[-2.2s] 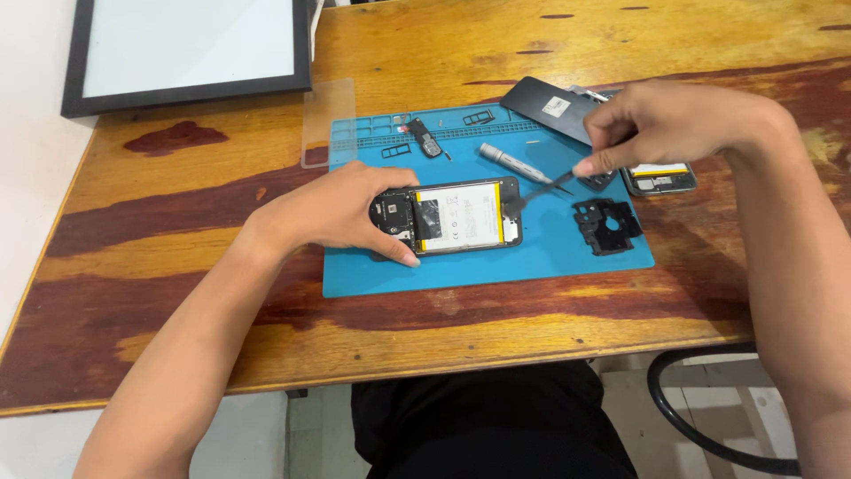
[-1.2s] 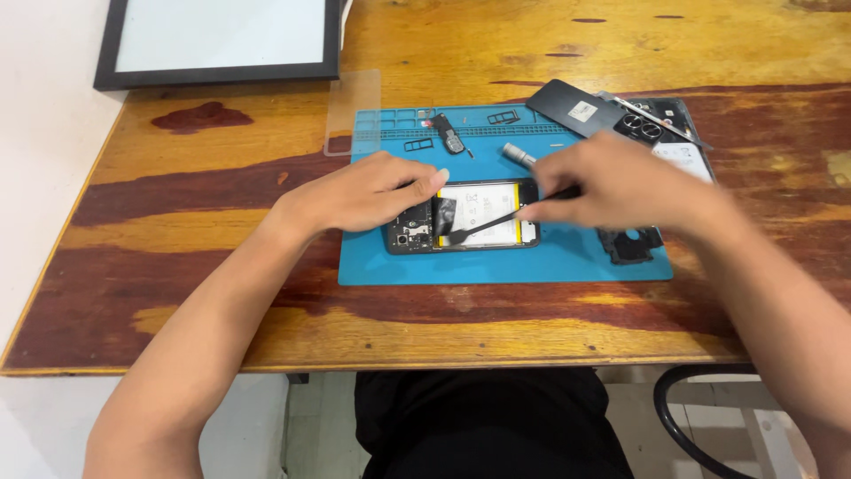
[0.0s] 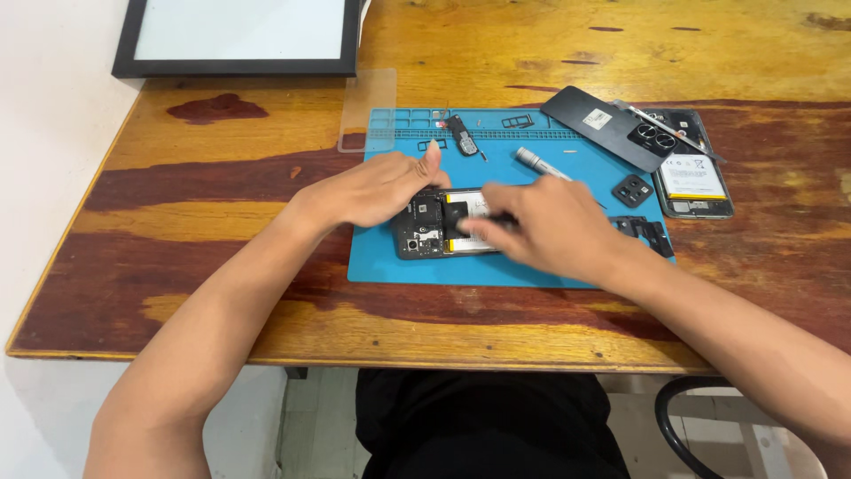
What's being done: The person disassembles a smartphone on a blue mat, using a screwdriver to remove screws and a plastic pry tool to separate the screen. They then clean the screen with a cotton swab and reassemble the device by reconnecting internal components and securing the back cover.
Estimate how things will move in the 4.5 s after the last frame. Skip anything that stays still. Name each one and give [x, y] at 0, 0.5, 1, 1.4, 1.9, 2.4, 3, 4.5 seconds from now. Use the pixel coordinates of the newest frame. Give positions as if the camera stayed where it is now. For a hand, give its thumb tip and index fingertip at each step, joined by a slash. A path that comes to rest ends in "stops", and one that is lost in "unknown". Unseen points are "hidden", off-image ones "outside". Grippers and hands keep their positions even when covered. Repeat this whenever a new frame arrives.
black toothbrush: [503, 220] [520, 201] [541, 208] [545, 215] [541, 198] [634, 115] [660, 169] [660, 169]
flat metal pry tool: [672, 132] [672, 132] [672, 132] [672, 132] [672, 132] [667, 127] [664, 124] [519, 175]
left hand: [435, 151]/[447, 200] [437, 153]/[445, 199] [448, 162]/[440, 193] [457, 212]/[435, 211] [434, 231]/[445, 209] [430, 232]/[464, 192] [452, 232]/[454, 204] [456, 254]/[450, 217]
right hand: [470, 222]/[504, 216] [491, 221]/[521, 211] [537, 218]/[580, 211] [534, 221]/[583, 210] [532, 216]/[586, 211] [620, 122]/[649, 119] [680, 134]/[681, 130] [536, 140]/[532, 139]

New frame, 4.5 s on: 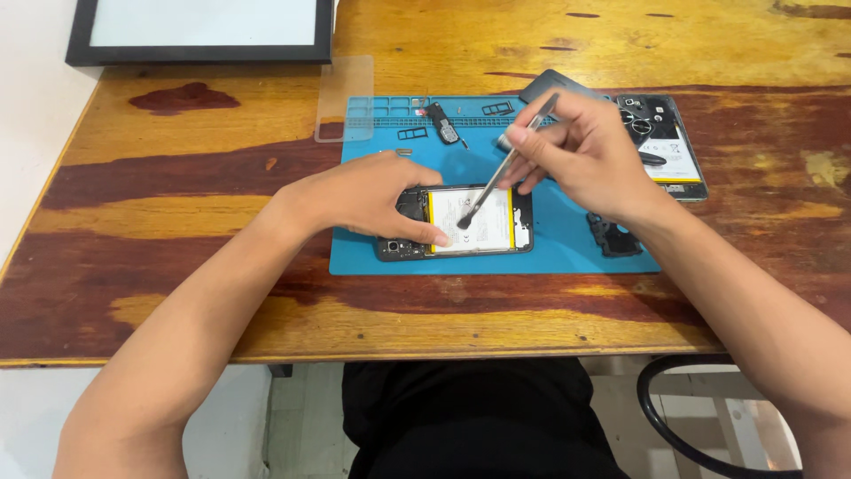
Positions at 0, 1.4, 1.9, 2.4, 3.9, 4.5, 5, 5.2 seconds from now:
flat metal pry tool: [508, 161] [518, 157] [538, 144] [501, 171] [501, 176] [505, 169] [486, 198] [493, 186]
left hand: [441, 245]/[434, 207] [436, 201]/[423, 212] [434, 232]/[422, 232] [443, 225]/[410, 226] [453, 226]/[403, 220] [453, 227]/[404, 221] [456, 230]/[416, 217] [461, 231]/[418, 216]
right hand: [520, 128]/[516, 127] [523, 129]/[525, 133] [529, 132]/[534, 140] [513, 145]/[510, 152] [508, 151]/[504, 159] [513, 142]/[505, 155] [479, 193]/[480, 201] [476, 192]/[476, 201]

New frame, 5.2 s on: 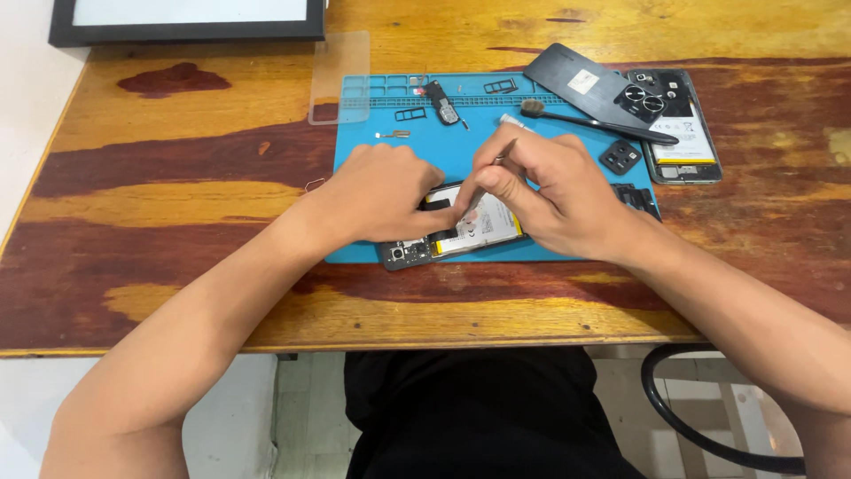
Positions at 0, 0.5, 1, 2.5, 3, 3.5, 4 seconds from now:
flat metal pry tool: [491, 173] [490, 186] [491, 170] [503, 188] [492, 195] stops
left hand: [462, 219]/[417, 203] [460, 221]/[415, 204] [462, 220]/[417, 204] [470, 218]/[439, 205] [466, 226]/[433, 203] stops
right hand: [475, 179]/[475, 188] [473, 194]/[472, 203] [477, 178]/[479, 188] [476, 202]/[479, 207] [470, 211]/[474, 211] stops

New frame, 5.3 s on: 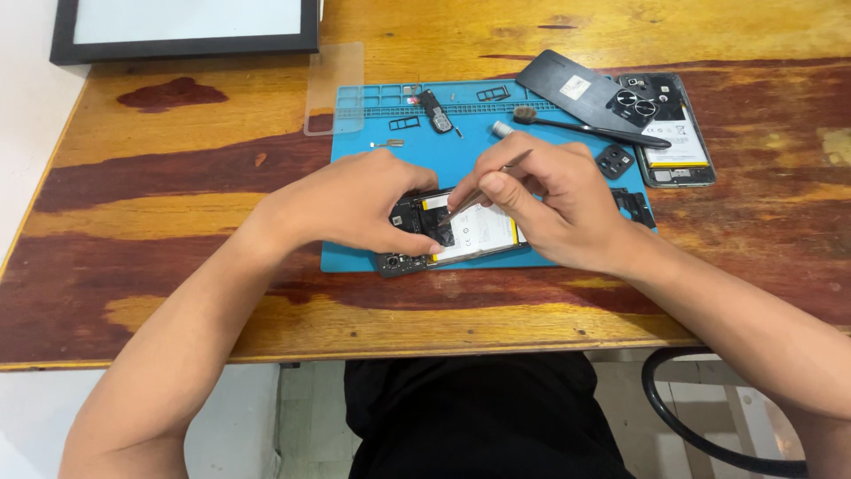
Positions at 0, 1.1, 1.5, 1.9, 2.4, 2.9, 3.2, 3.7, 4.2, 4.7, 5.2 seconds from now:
opened black smartphone: [455, 228] [458, 215] [448, 215] [439, 208] [443, 200] [445, 176] [416, 138] [421, 139] [420, 139] [436, 166] [439, 169]
black toothbrush: [590, 129] [590, 129] [590, 129] [590, 129] [590, 129] [590, 129] [590, 129] [590, 129] [591, 133] [558, 89] [527, 150]
flat metal pry tool: [489, 180] [525, 150] [534, 132] [538, 124] [553, 108] [573, 86] [594, 74] hidden hidden hidden hidden
left hand: [432, 251]/[425, 202] [433, 262]/[434, 184] [424, 260]/[420, 186] [416, 255]/[407, 181] [412, 243]/[408, 175] [405, 195]/[412, 170] [389, 113]/[384, 124] [387, 104]/[358, 132] [373, 74]/[395, 120] [408, 108]/[401, 154] [403, 101]/[411, 143]
right hand: [483, 181]/[481, 189] [522, 119]/[539, 131] [531, 107]/[551, 120] [536, 103]/[552, 116] [554, 83]/[573, 104] [577, 52]/[590, 83] [605, 30]/[611, 70] [653, 22]/[639, 27] [620, 147]/[624, 125] [603, 76]/[608, 87] [548, 142]/[573, 139]

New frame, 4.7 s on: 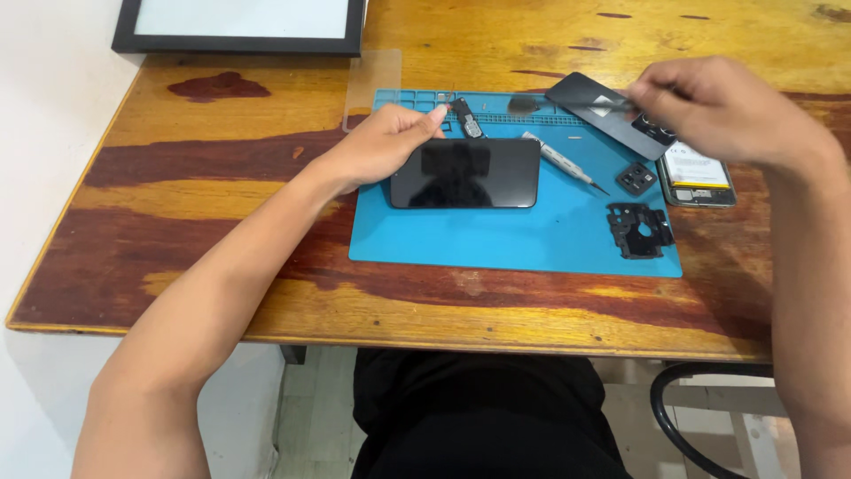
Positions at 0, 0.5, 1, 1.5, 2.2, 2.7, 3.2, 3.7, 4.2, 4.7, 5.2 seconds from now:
opened black smartphone: [464, 173] [468, 175] [469, 177] [468, 178] [469, 184] [473, 201] stops
black toothbrush: [596, 105] [563, 160] [571, 156] [557, 152] [530, 167] [529, 183] [512, 190] [513, 171] [470, 204] [518, 165] [567, 126]
left hand: [443, 115]/[432, 159] [442, 107]/[442, 148] [442, 105]/[445, 148] [441, 109]/[444, 148] [461, 148]/[453, 150] [438, 130]/[433, 136] [431, 148]/[411, 148] stops
right hand: [635, 98]/[638, 109] [578, 157]/[601, 156] [592, 148]/[620, 134] [583, 143]/[609, 132] [542, 162]/[571, 162] [540, 181]/[567, 187] [521, 190]/[547, 195] [523, 183]/[550, 193] [489, 198]/[512, 205] [528, 171]/[549, 169] [617, 77]/[620, 73]

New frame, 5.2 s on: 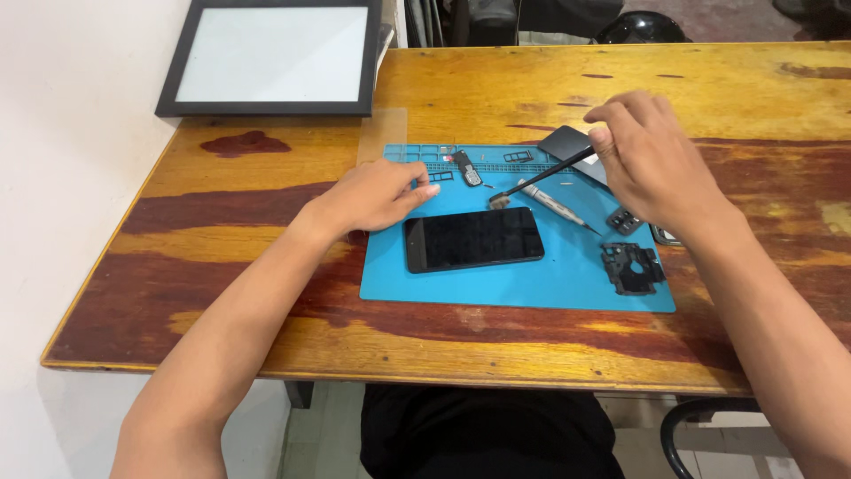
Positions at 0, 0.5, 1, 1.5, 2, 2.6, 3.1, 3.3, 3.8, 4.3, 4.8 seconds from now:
flat metal pry tool: hidden [530, 193] [504, 213] [488, 221] [482, 229] [480, 232] [503, 193] [504, 185] [543, 205] [548, 212] [547, 174]
left hand: [434, 189]/[418, 192] [436, 191]/[418, 193] [417, 274]/[424, 214] [417, 278]/[420, 217] [415, 278]/[419, 218] [414, 276]/[417, 217] [446, 218]/[435, 206] [448, 194]/[436, 208] [441, 212]/[439, 209] [456, 219]/[450, 209] [482, 226]/[469, 223]
right hand: [594, 128]/[599, 122] [538, 179]/[524, 185] [511, 212]/[497, 207] [499, 219]/[482, 216] [497, 238]/[480, 223] [498, 250]/[474, 230] [529, 201]/[508, 189] [542, 189]/[524, 184] [555, 197]/[553, 211] [562, 202]/[556, 212] [583, 159]/[580, 161]

